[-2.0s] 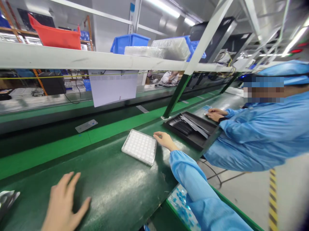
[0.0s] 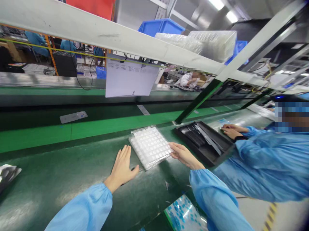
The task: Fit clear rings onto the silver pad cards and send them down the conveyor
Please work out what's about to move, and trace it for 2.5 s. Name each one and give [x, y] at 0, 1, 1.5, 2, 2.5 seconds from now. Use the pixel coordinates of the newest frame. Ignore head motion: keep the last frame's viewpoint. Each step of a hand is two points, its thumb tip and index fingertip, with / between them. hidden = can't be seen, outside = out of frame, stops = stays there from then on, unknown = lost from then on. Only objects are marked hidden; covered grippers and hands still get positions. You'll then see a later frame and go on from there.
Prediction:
clear plastic compartment tray: [152, 145] [140, 147] [139, 146] [136, 144] [144, 145]
bunch of small clear rings: hidden [133, 156] [130, 158] [126, 154] [127, 155]
left hand: [136, 166]/[131, 148] [139, 172]/[122, 143] [138, 171]/[120, 142] [132, 162]/[115, 139] [133, 167]/[120, 141]
right hand: [168, 144]/[166, 148] [151, 144]/[154, 148] [144, 147]/[150, 149] [145, 149]/[151, 148] [155, 154]/[160, 154]

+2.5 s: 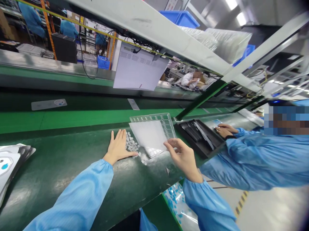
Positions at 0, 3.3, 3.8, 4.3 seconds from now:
silver pad card: [5, 175] hidden hidden [72, 158]

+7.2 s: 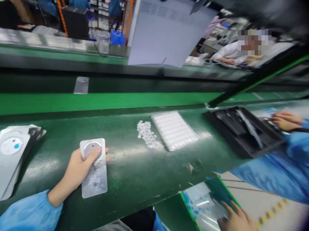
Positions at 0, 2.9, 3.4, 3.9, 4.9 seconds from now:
silver pad card: [9, 160] [103, 152] [93, 166] [97, 172] [95, 176]
left hand: [102, 147]/[101, 147] [112, 158]/[115, 146] [97, 147]/[101, 141] [103, 154]/[108, 147] [94, 148]/[105, 146]
right hand: [219, 202]/[219, 200] [107, 157]/[110, 160] [101, 163]/[108, 173] [108, 154]/[101, 152] [106, 156]/[102, 157]

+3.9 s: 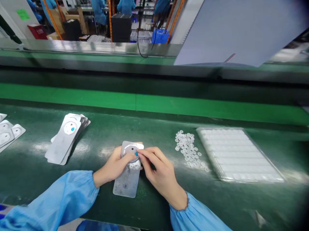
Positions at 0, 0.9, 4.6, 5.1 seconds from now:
left hand: [138, 154]/[142, 149] [129, 146]/[139, 147] unknown
right hand: [142, 156]/[136, 152] [140, 157]/[136, 157] outside/[288, 167] unknown

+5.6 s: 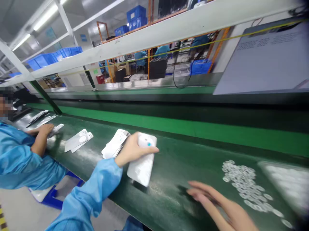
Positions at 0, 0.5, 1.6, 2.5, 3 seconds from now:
silver pad card: [143, 159] [170, 173] [173, 178] [172, 181] [169, 175]
left hand: [156, 150]/[146, 142] [181, 162]/[177, 160] [178, 160]/[183, 161] [177, 159]/[179, 159] [178, 160]/[169, 154]
right hand: [194, 196]/[186, 185] [169, 174]/[182, 192] [184, 167]/[180, 166] [188, 165]/[184, 169] unknown

